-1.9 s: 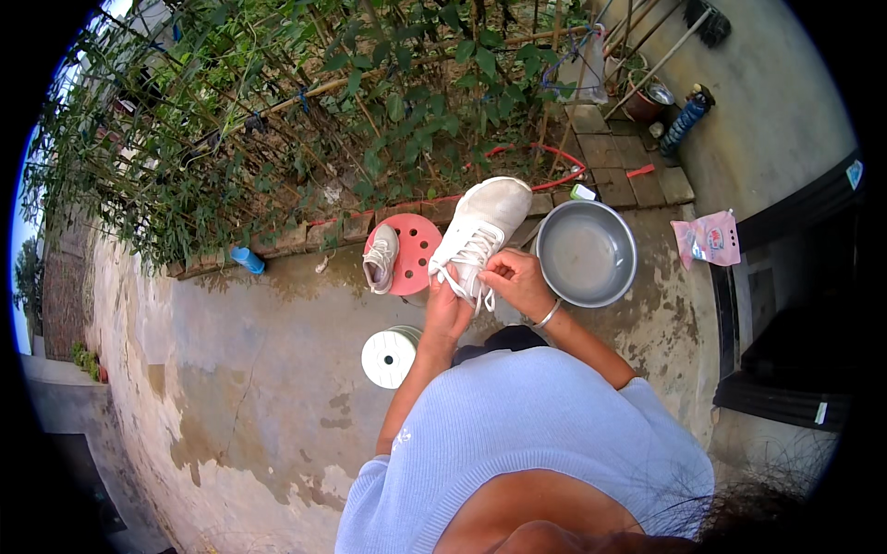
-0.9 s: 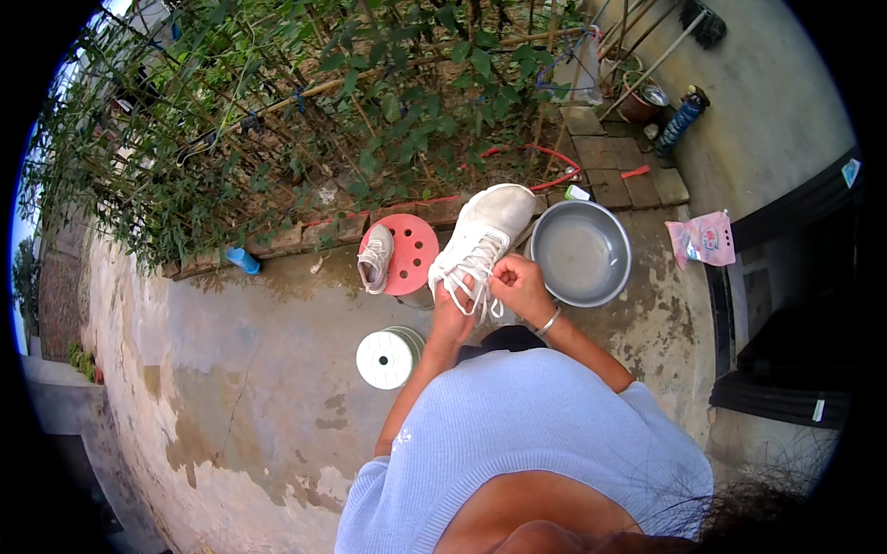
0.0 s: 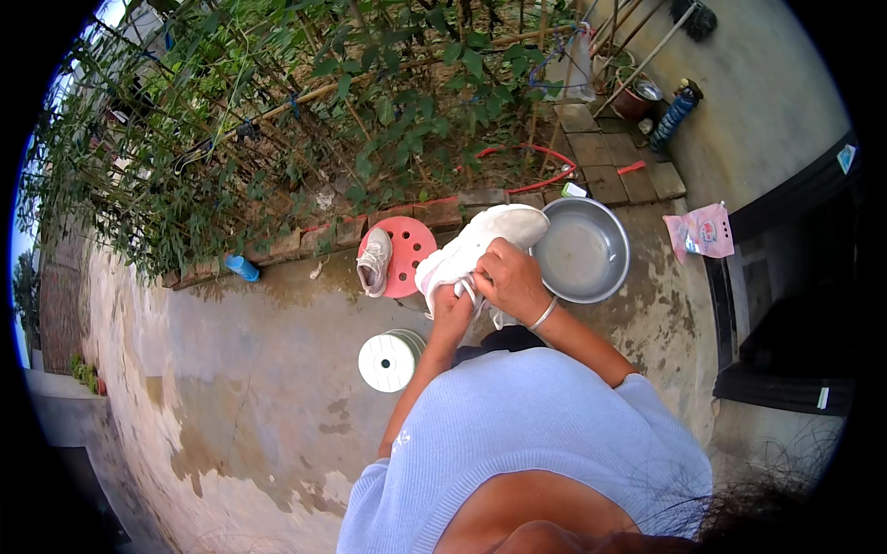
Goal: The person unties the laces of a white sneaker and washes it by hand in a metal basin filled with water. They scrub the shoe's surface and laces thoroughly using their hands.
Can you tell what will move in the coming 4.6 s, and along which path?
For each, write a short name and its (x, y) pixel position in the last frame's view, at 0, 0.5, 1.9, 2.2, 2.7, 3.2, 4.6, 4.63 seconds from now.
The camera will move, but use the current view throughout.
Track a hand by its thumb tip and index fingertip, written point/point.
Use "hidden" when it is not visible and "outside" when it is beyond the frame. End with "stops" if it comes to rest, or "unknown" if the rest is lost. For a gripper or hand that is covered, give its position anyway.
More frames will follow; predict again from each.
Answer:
left hand: (474, 285)/(479, 272) (475, 290)/(479, 280) (463, 277)/(470, 262) (466, 281)/(465, 264) (474, 290)/(478, 276) (460, 283)/(467, 272) stops
right hand: (481, 274)/(483, 265) (489, 272)/(490, 268) (496, 276)/(502, 275) (500, 279)/(504, 281) (492, 269)/(496, 263) (499, 265)/(506, 262) (496, 266)/(500, 266) (496, 266)/(500, 266)

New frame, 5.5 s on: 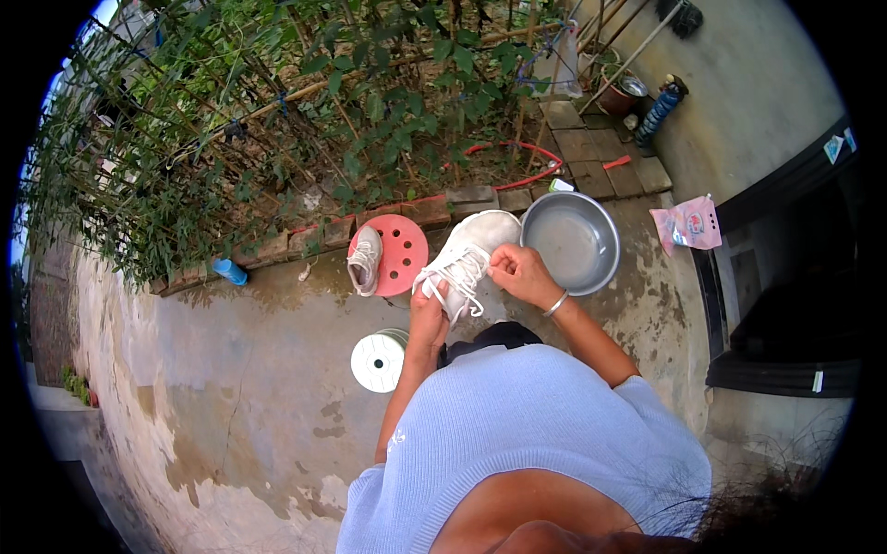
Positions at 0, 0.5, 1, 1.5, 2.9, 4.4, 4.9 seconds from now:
white sneaker: (466, 258) (457, 264) (491, 257) (571, 248) (558, 258) (556, 247) (555, 245)
left hand: (444, 281)/(446, 267) (421, 275)/(449, 266) (444, 265)/(481, 254) (548, 244)/(564, 249) (546, 242)/(541, 256) (543, 243)/(544, 251) (542, 242)/(545, 247)
right hand: (492, 273)/(498, 270) (449, 311)/(458, 270) (450, 306)/(454, 269) (569, 230)/(571, 226) (571, 240)/(573, 237) (574, 233)/(573, 223) (575, 227)/(572, 222)

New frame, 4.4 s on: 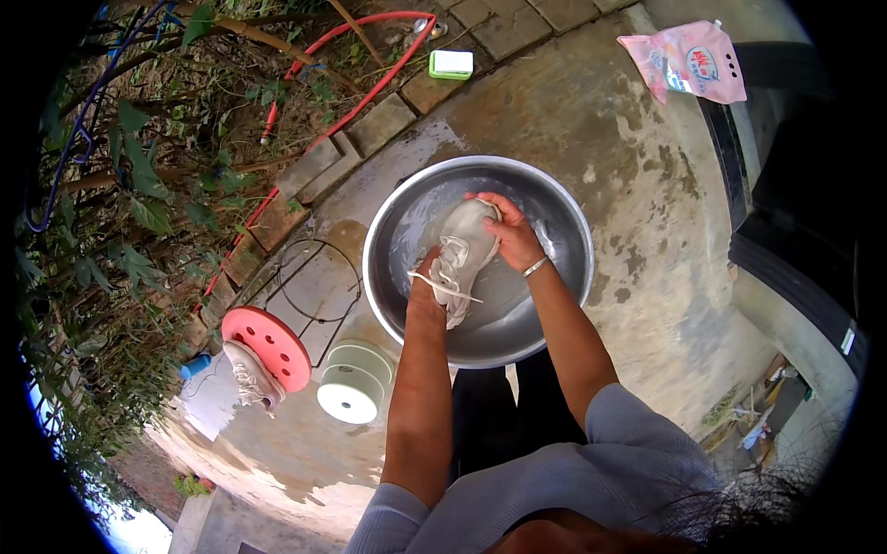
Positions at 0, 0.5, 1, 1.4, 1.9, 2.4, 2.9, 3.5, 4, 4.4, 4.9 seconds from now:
white sneaker: (462, 253) (457, 256) (459, 255) (468, 259) (466, 260) (466, 260) (472, 262) (475, 279) (488, 267) (487, 268) (476, 268)
left hand: (437, 245)/(448, 243) (433, 245)/(446, 240) (433, 244)/(447, 241) (436, 245)/(458, 245) (438, 248)/(460, 245) (441, 248)/(458, 249) (446, 251)/(458, 253) (464, 269)/(475, 258) (467, 264)/(468, 258) (454, 270)/(451, 270) (470, 267)/(456, 271)
right hand: (485, 223)/(478, 193) (483, 215)/(475, 197) (482, 210)/(478, 194) (489, 242)/(505, 210) (484, 240)/(496, 220) (477, 237)/(492, 225) (522, 258)/(523, 250) (497, 250)/(478, 237) (478, 214)/(469, 203) (461, 240)/(477, 198) (447, 250)/(443, 220)

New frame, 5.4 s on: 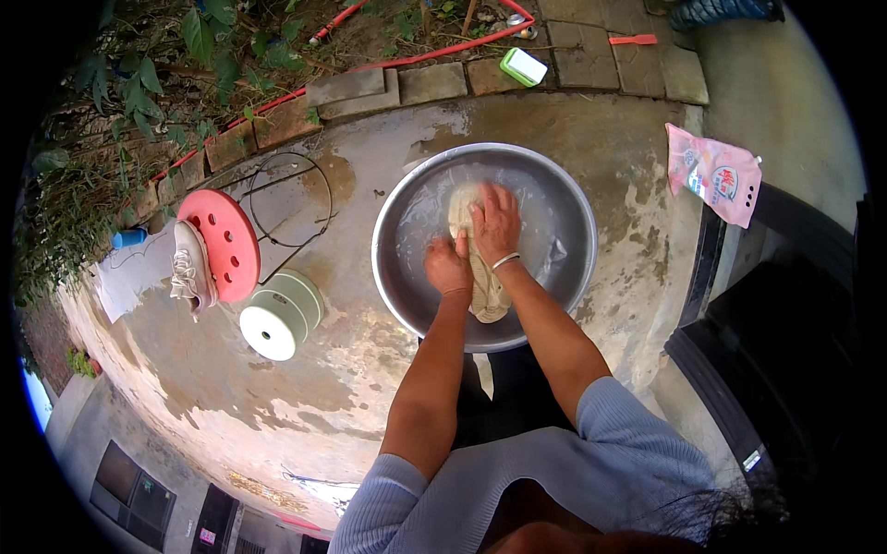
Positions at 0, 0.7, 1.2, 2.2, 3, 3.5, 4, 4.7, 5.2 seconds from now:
white sneaker: (478, 252) (486, 245) (474, 247) (482, 254) (514, 288) (482, 239) (475, 236) (478, 243) (468, 247)
left hand: (463, 231)/(449, 246) (478, 276)/(472, 261) (469, 271)/(468, 262) (488, 296)/(477, 271) (520, 311)/(509, 279) (515, 302)/(515, 278) (506, 299)/(501, 280) (474, 255)/(473, 247) (468, 238)/(474, 232)
right hand: (475, 208)/(482, 187) (496, 288)/(514, 258) (490, 280)/(502, 250) (490, 320)/(517, 272) (531, 322)/(552, 287) (528, 263)/(514, 262) (473, 210)/(496, 200) (498, 203)/(505, 185) (499, 203)/(505, 192)

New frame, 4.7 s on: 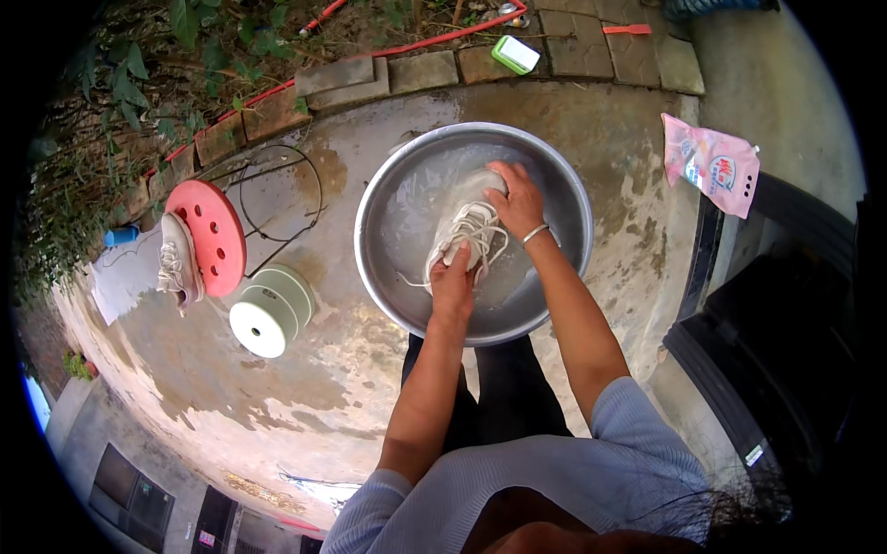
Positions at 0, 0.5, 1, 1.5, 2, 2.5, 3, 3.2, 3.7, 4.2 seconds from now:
white sneaker: (467, 230) (457, 234) (457, 238) (456, 238) (462, 229) (461, 221) (449, 223) (452, 222) stops
left hand: (464, 243)/(462, 235) (456, 225)/(463, 219) (469, 210)/(471, 209) (465, 215)/(471, 212) (427, 205)/(456, 203) (426, 195)/(457, 196) (437, 196)/(456, 194) stops
right hand: (488, 188)/(495, 169) (489, 189)/(495, 177) (496, 218)/(489, 182) (474, 192)/(486, 180) (460, 261)/(460, 213) (464, 258)/(472, 215) (449, 175)/(454, 172) (454, 173)/(458, 170) (462, 170)/(475, 175) (488, 191)/(490, 176)

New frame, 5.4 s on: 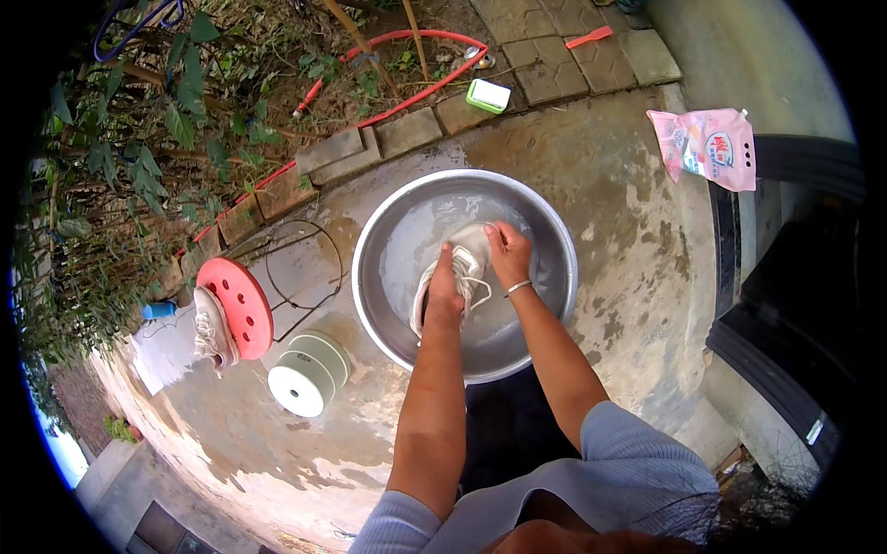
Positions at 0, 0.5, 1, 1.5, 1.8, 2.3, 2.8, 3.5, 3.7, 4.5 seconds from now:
left hand: (444, 243)/(458, 244) (447, 244)/(461, 247) (455, 246)/(468, 246) (445, 239)/(461, 248) (453, 235)/(469, 242) (460, 236)/(475, 248) (457, 230)/(476, 230) (456, 230)/(480, 235) (461, 239)/(474, 242) (454, 239)/(469, 242)
right hand: (486, 233)/(491, 227) (483, 228)/(493, 232) (470, 247)/(463, 231) (471, 256)/(464, 232) (471, 272)/(466, 227) (487, 288)/(483, 256) (468, 255)/(467, 231) (481, 287)/(479, 259) (498, 272)/(516, 250) (496, 245)/(508, 228)

